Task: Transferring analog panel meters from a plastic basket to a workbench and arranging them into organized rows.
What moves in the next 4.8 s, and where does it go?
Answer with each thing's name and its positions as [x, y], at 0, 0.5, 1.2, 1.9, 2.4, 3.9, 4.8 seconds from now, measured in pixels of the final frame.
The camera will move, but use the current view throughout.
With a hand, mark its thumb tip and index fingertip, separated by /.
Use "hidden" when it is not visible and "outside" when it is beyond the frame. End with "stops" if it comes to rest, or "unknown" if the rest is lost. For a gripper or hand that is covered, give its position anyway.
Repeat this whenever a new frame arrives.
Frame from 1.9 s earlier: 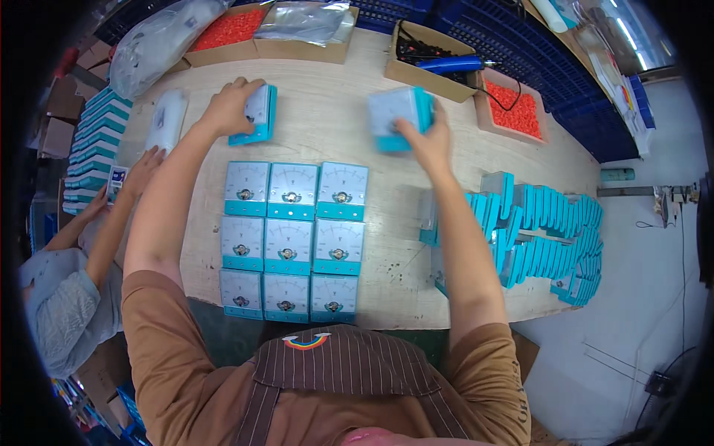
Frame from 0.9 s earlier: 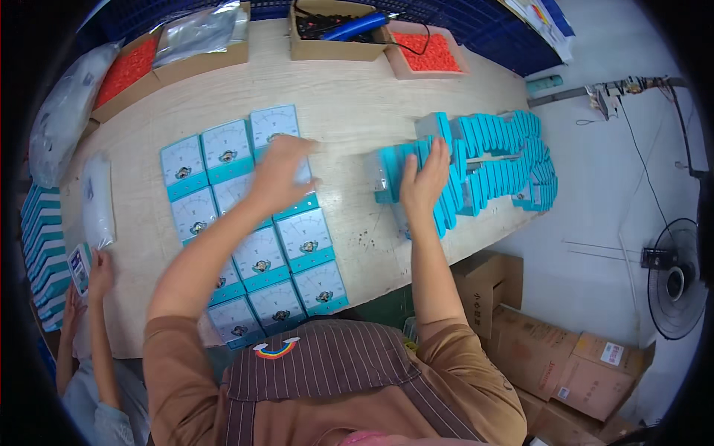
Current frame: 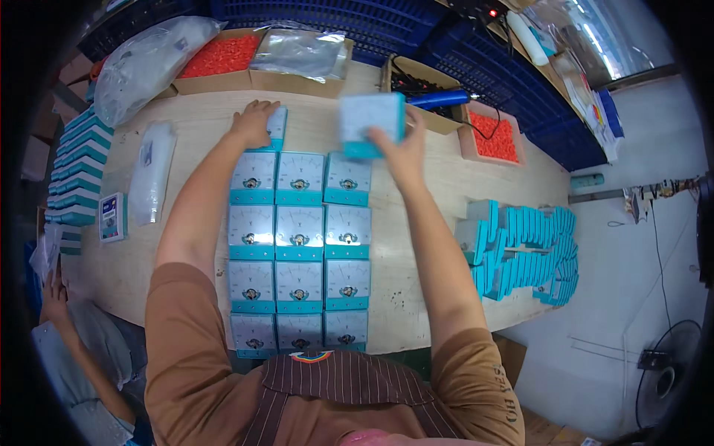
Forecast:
teal panel meter: [371, 132] [308, 130] stops
teal panel meter: [370, 118] [358, 127] [353, 132] stops
teal panel meter: hidden hidden [444, 289] [406, 315] [386, 328] stops
teal panel meter: hidden hidden hidden [460, 282] [440, 317] [452, 323] [452, 323]
left hand: [267, 138]/[279, 102] [287, 138]/[285, 111] [363, 209]/[372, 184] [390, 325]/[405, 287] [380, 337]/[397, 302] [462, 228]/[466, 191] [420, 244]/[428, 204]
right hand: [371, 133]/[406, 115] [361, 119]/[372, 123] [476, 280]/[494, 269] [440, 292]/[474, 266] [443, 320]/[442, 308] [480, 252]/[502, 239] [521, 248]/[525, 239]

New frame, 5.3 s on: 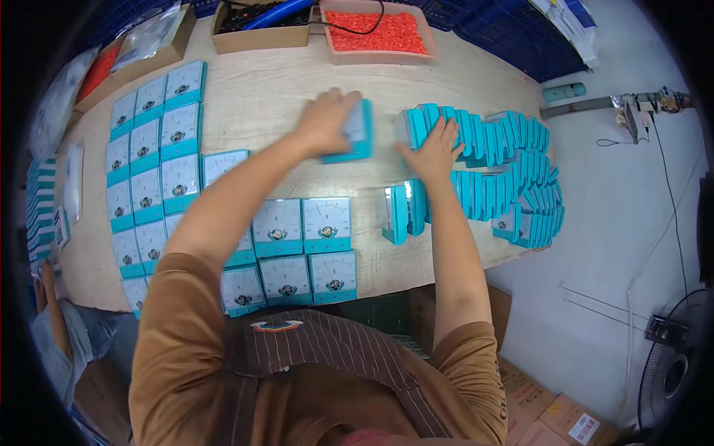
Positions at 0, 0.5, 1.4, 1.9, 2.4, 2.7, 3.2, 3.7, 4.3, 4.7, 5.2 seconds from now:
teal panel meter: [348, 130] [276, 169] [267, 173] stops
teal panel meter: hidden [332, 153] [217, 126] stops
teal panel meter: hidden hidden [390, 212] [299, 83] [223, 79] stops
teal panel meter: hidden hidden hidden hidden [325, 111] [262, 121] stops
teal panel meter: hidden hidden hidden [413, 193] [332, 100] [284, 109] [313, 116] stops
teal panel meter: hidden hidden hidden hidden hidden hidden [438, 133] [438, 133] [438, 133] [410, 97] [263, 73]
pink tray of red parts: [377, 32] [377, 32] [377, 32] [377, 32] [377, 32] [377, 32] [377, 32] [379, 29] [364, 25] stops
left hand: [341, 146]/[354, 98] [277, 186]/[279, 137] [367, 224]/[371, 174] [289, 95]/[285, 41] [218, 94]/[232, 53] [224, 97]/[236, 56] [229, 87]/[238, 52] [356, 66]/[357, 46] [396, 101]/[399, 75] [399, 112]/[398, 66] [261, 88]/[267, 51]
right hand: [401, 141]/[445, 118] [342, 149]/[357, 148] [429, 186]/[445, 168] [401, 208]/[439, 178] [338, 101]/[369, 85] [292, 104]/[306, 106] [346, 144]/[360, 119] [462, 139]/[486, 123] [468, 135]/[491, 125] [442, 140]/[485, 123] [373, 71]/[401, 51]

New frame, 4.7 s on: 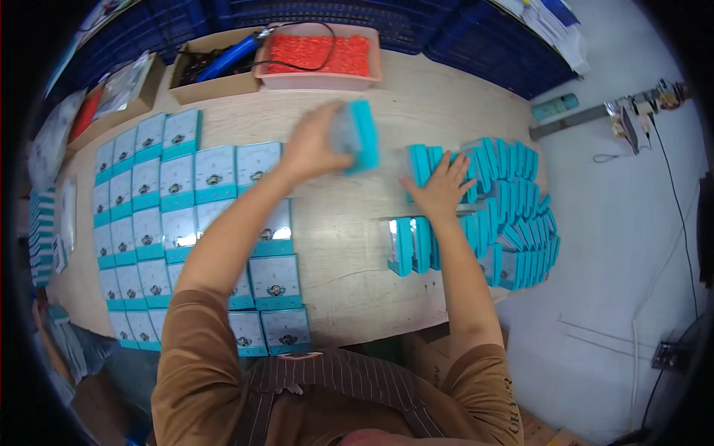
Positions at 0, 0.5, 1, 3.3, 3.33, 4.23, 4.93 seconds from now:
teal panel meter: [355, 137] [214, 126] stops
teal panel meter: hidden [298, 118] [252, 121] stops
teal panel meter: hidden hidden hidden [441, 234] [441, 234] [318, 276] [319, 278]
teal panel meter: hidden hidden hidden hidden hidden [389, 268] [367, 270]
teal panel meter: hidden hidden hidden hidden hidden [387, 252] [408, 262]
left hand: [345, 155]/[338, 104] [216, 140]/[219, 101] [185, 137]/[172, 113] [336, 329]/[350, 289] [348, 321]/[358, 281] [321, 288]/[332, 246] [430, 199]/[421, 151]
right hand: [404, 178]/[454, 153] [310, 115]/[343, 85] [309, 96]/[319, 104] [429, 296]/[445, 278] [438, 288]/[456, 270] [393, 257]/[412, 232] [463, 182]/[484, 165]

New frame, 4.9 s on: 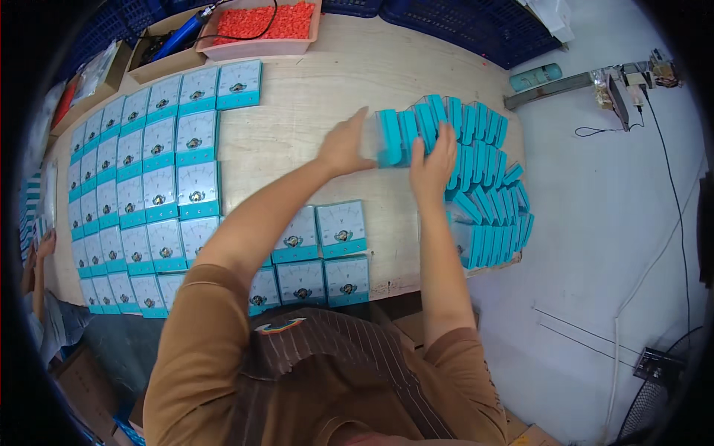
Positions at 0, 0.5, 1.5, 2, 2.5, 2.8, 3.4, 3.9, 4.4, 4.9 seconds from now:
teal panel meter: [384, 138] [278, 156] [240, 184] stops
teal panel meter: hidden [401, 127] [286, 179] stops
teal panel meter: hidden hidden [381, 115] [337, 177] stops
teal panel meter: hidden hidden [431, 118] [431, 118] [430, 114] [278, 110] [239, 133] stops
teal panel meter: hidden hidden hidden hidden hidden [446, 99] [285, 127] stops
teal panel meter: hidden hidden hidden hidden hidden [432, 101] [330, 107] [331, 123] stops
teal panel meter: hidden hidden hidden hidden hidden hidden [426, 181] [426, 181] [406, 124] [286, 80]
left hand: [372, 163]/[365, 112] [278, 177]/[278, 124] [270, 198]/[276, 150] [298, 176]/[298, 133] [424, 128]/[413, 90] [278, 119]/[283, 76] [252, 146]/[261, 101] [362, 165]/[371, 127] [392, 141]/[392, 95] [292, 93]/[290, 57]
right hand: [409, 146]/[437, 128] [393, 143]/[424, 113] [372, 136]/[401, 108] [395, 159]/[403, 145] [446, 109]/[477, 109] [427, 115]/[458, 97] [332, 109]/[342, 109] [432, 154]/[444, 138] [441, 172]/[476, 158] [374, 68]/[389, 68]

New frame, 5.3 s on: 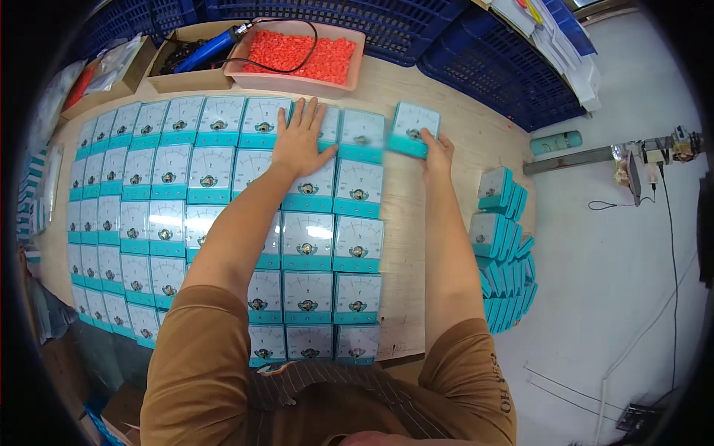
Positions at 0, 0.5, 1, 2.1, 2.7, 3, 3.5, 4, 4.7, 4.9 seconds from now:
teal panel meter: [414, 129] [401, 141] stops
teal panel meter: hidden hidden [448, 306] [394, 340] stops
teal panel meter: hidden hidden hidden [443, 325] [458, 328] stops
teal panel meter: hidden hidden [469, 278] [469, 278] [470, 278] [450, 281] [402, 301] stops
teal panel meter: hidden hidden hidden hidden hidden hidden [461, 303] [438, 297] stops
teal panel meter: hidden hidden hidden hidden hidden [491, 280] [464, 289] stops
teal panel meter: hidden hidden hidden hidden hidden hidden hidden [478, 222] [456, 232] [397, 248]
left hand: [331, 146]/[320, 104] [330, 139]/[327, 104] [429, 313]/[444, 278] [389, 348]/[404, 314] [460, 288]/[451, 256] [431, 285]/[434, 250] [386, 304]/[401, 269] [425, 296]/[432, 264] [445, 242]/[454, 209] [393, 255]/[410, 220]
right hand: [418, 127]/[427, 128] [445, 255]/[467, 238] [457, 322]/[492, 310] [449, 327]/[453, 315] [482, 304]/[502, 288] [469, 276]/[501, 258] [456, 281]/[470, 259] [463, 277]/[473, 265] [480, 229]/[515, 217] [476, 234]/[506, 214]

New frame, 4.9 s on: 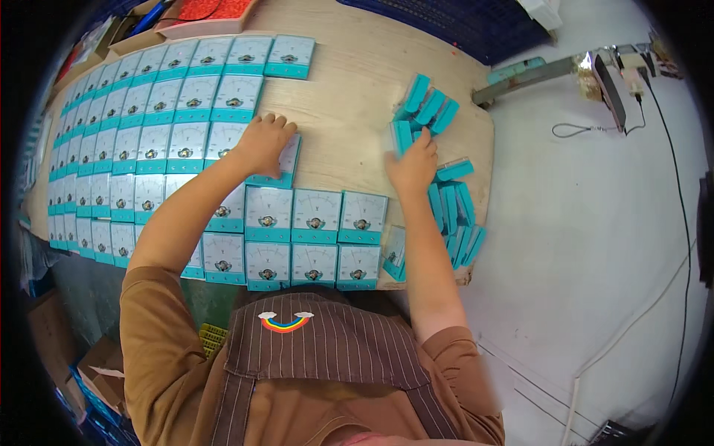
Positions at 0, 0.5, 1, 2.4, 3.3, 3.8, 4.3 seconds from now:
teal panel meter: [402, 137] [365, 151] [362, 169] stops
teal panel meter: [413, 96] [413, 96] [410, 100] [274, 106] stops
teal panel meter: [444, 116] [444, 116] [440, 122] [362, 120] [365, 121] [365, 121] hidden
teal panel meter: hidden hidden hidden hidden [381, 51] [347, 65] [347, 65]
teal panel meter: hidden hidden hidden hidden [421, 205] [421, 210] [431, 113]
left hand: [274, 167]/[292, 130] [275, 169]/[287, 130] [393, 109]/[401, 75] [368, 119]/[385, 95] [363, 56]/[383, 26] [406, 229]/[425, 184] [427, 127]/[429, 81]
right hand: [387, 153]/[427, 132] [370, 154]/[377, 151] [435, 120]/[463, 119] [387, 154]/[400, 133] [438, 219]/[470, 189] [441, 220]/[468, 185] [440, 216]/[476, 185]

